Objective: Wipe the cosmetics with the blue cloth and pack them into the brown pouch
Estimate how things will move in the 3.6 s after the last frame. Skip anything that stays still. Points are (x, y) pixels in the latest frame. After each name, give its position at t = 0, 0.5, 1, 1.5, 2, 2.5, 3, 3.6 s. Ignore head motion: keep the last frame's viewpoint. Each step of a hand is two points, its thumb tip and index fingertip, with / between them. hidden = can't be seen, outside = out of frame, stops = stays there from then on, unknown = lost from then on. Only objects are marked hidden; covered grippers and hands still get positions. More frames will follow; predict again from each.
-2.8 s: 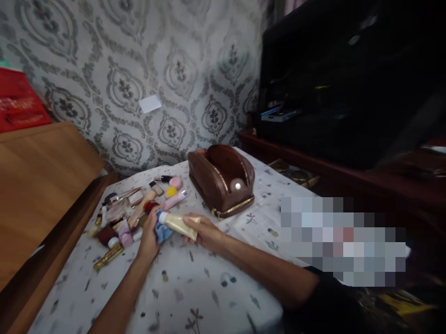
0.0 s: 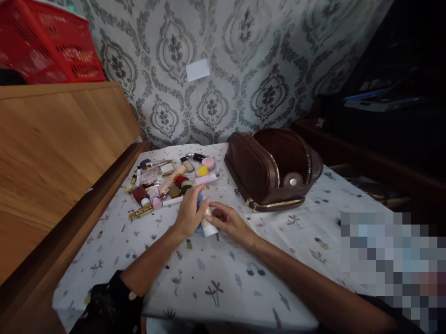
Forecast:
cream tube with white cap: (207, 221) (202, 218) (207, 209) (223, 191) (226, 193) stops
blue cloth: (200, 206) (193, 219) (199, 217) (204, 222) (205, 223) (203, 223) (203, 220) (203, 211)
left hand: (203, 195)/(203, 186) (186, 184)/(193, 190) (205, 196)/(199, 188) (205, 195)/(204, 190) (213, 201)/(207, 195) (204, 194)/(205, 200) (208, 202)/(204, 193) (211, 203)/(210, 192)
right hand: (206, 216)/(202, 207) (207, 220)/(197, 209) (204, 219)/(206, 210) (220, 199)/(220, 192) (231, 189)/(229, 192) (227, 193)/(226, 195) (235, 188)/(228, 193) (230, 192)/(222, 198)

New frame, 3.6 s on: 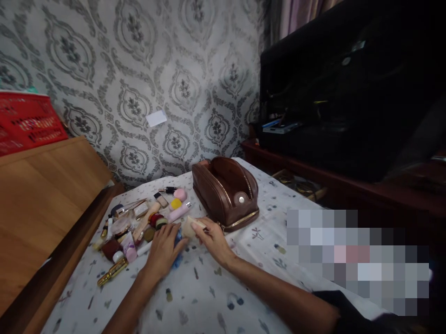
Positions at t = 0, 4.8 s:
cream tube with white cap: (190, 227) (214, 167)
right hand: (192, 224)/(189, 231) (179, 245)/(173, 243)

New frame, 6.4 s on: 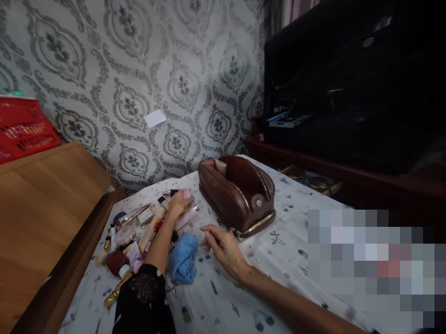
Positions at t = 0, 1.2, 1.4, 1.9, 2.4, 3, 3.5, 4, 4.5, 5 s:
blue cloth: (183, 258) (188, 236) (194, 242) (195, 248) (195, 251) (198, 247) (196, 248) (193, 248) (192, 243) (188, 252)
round pink jar: (186, 196) (200, 239) (203, 241) (204, 241) (203, 247) (208, 245) (209, 248) (204, 241) (203, 237) (200, 244)
left hand: (192, 198)/(186, 194) (186, 242)/(191, 233) (200, 250)/(199, 230) (200, 255)/(195, 248) (201, 256)/(197, 235) (201, 253)/(201, 239) (201, 256)/(202, 248) (197, 253)/(195, 245) (203, 245)/(195, 230) (198, 246)/(193, 238)
right hand: (206, 233)/(198, 232) (202, 252)/(198, 231) (198, 254)/(198, 233) (200, 257)/(200, 233) (197, 263)/(198, 245) (201, 259)/(202, 247) (200, 260)/(198, 246) (200, 256)/(200, 238) (202, 248)/(199, 230) (199, 258)/(195, 233)

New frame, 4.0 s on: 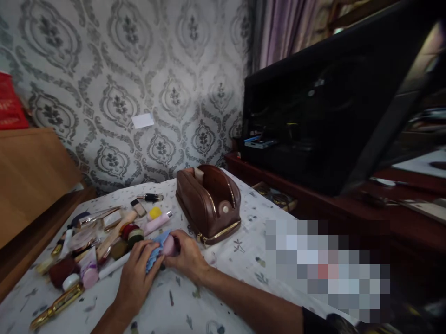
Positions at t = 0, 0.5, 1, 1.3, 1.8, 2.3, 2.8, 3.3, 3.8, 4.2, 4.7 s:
blue cloth: (156, 250) (157, 246) (149, 255) (149, 257) (151, 262) (149, 261) (149, 266) (148, 269) (146, 268) (156, 262) (153, 262)
round pink jar: (169, 245) (169, 240) (164, 247) (165, 247) (165, 249) (165, 247) (164, 250) (164, 250) (163, 246) (172, 235) (170, 238)
left hand: (160, 255)/(159, 247) (167, 248)/(162, 233) (161, 248)/(159, 240) (162, 250)/(158, 236) (162, 249)/(162, 243) (162, 253)/(160, 233) (162, 254)/(158, 245) (160, 255)/(162, 238) (152, 246)/(155, 233) (158, 249)/(156, 238) (157, 253)/(156, 245)
right hand: (162, 260)/(166, 241) (166, 252)/(166, 233) (162, 262)/(162, 235) (163, 263)/(163, 238) (166, 262)/(163, 242) (162, 261)/(163, 238) (164, 263)/(161, 239) (162, 264)/(161, 239) (158, 255)/(165, 242) (165, 245)/(176, 228) (170, 249)/(171, 233)

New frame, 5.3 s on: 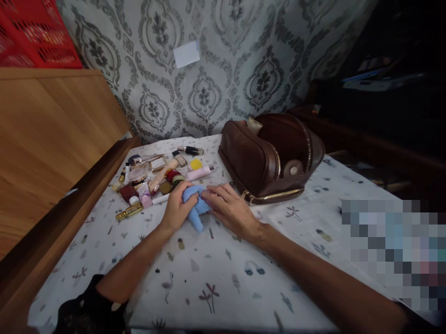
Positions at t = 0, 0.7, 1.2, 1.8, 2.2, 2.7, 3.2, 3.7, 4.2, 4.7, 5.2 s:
blue cloth: (195, 204) (196, 210) (201, 214) (198, 212) (233, 192) (253, 164) (254, 170) (256, 170) (254, 171) (254, 173) (208, 186)
round pink jar: (213, 189) (211, 191) (210, 193) (211, 192) (256, 146) (263, 131) (248, 141) (248, 140) (252, 137) hidden hidden
left hand: (198, 195)/(198, 191) (202, 195)/(200, 187) (200, 194)/(204, 188) (199, 184)/(198, 184) (237, 170)/(234, 157) (241, 168)/(272, 152) (244, 167)/(273, 153) (248, 167)/(275, 153) (246, 167)/(274, 152) (244, 171)/(272, 151) (205, 194)/(216, 184)
right hand: (209, 205)/(198, 196) (207, 200)/(214, 187) (205, 204)/(209, 183) (206, 207)/(212, 181) (252, 161)/(264, 130) (266, 139)/(266, 131) (247, 147)/(250, 143) (246, 150)/(249, 148) (253, 140)/(256, 140) (275, 121)/(278, 130) (223, 169)/(214, 167)

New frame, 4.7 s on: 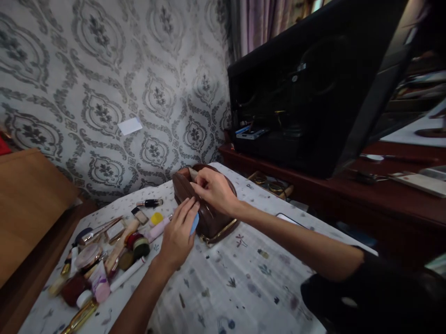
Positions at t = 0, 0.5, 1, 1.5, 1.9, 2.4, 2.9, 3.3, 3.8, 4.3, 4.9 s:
blue cloth: (194, 224) (168, 242) (173, 255) (174, 253) (160, 254) (147, 265) (137, 264) (141, 252) (171, 268) (154, 278) (160, 288)
black bottle with silver cap: (151, 203) (151, 203) (148, 203) (151, 200) (155, 204) (167, 231) (169, 249) (176, 256) (187, 262) (174, 270) (179, 277)
left hand: (189, 223)/(201, 203) (166, 252)/(175, 237) (170, 263)/(175, 247) (172, 262)/(173, 248) (158, 251)/(159, 239) (143, 256)/(145, 243) (133, 256)/(133, 241) (143, 247)/(142, 233) (174, 277)/(174, 258) (158, 274)/(159, 273) (161, 272)/(160, 289)
right hand: (195, 183)/(198, 188) (171, 228)/(163, 228) (145, 204)/(147, 200) (149, 207)/(151, 203) (143, 214)/(151, 208) (152, 242)/(161, 231) (168, 239)/(167, 235) (173, 264)/(174, 249) (174, 274)/(179, 268) (167, 280)/(167, 276) (172, 259)/(171, 265)

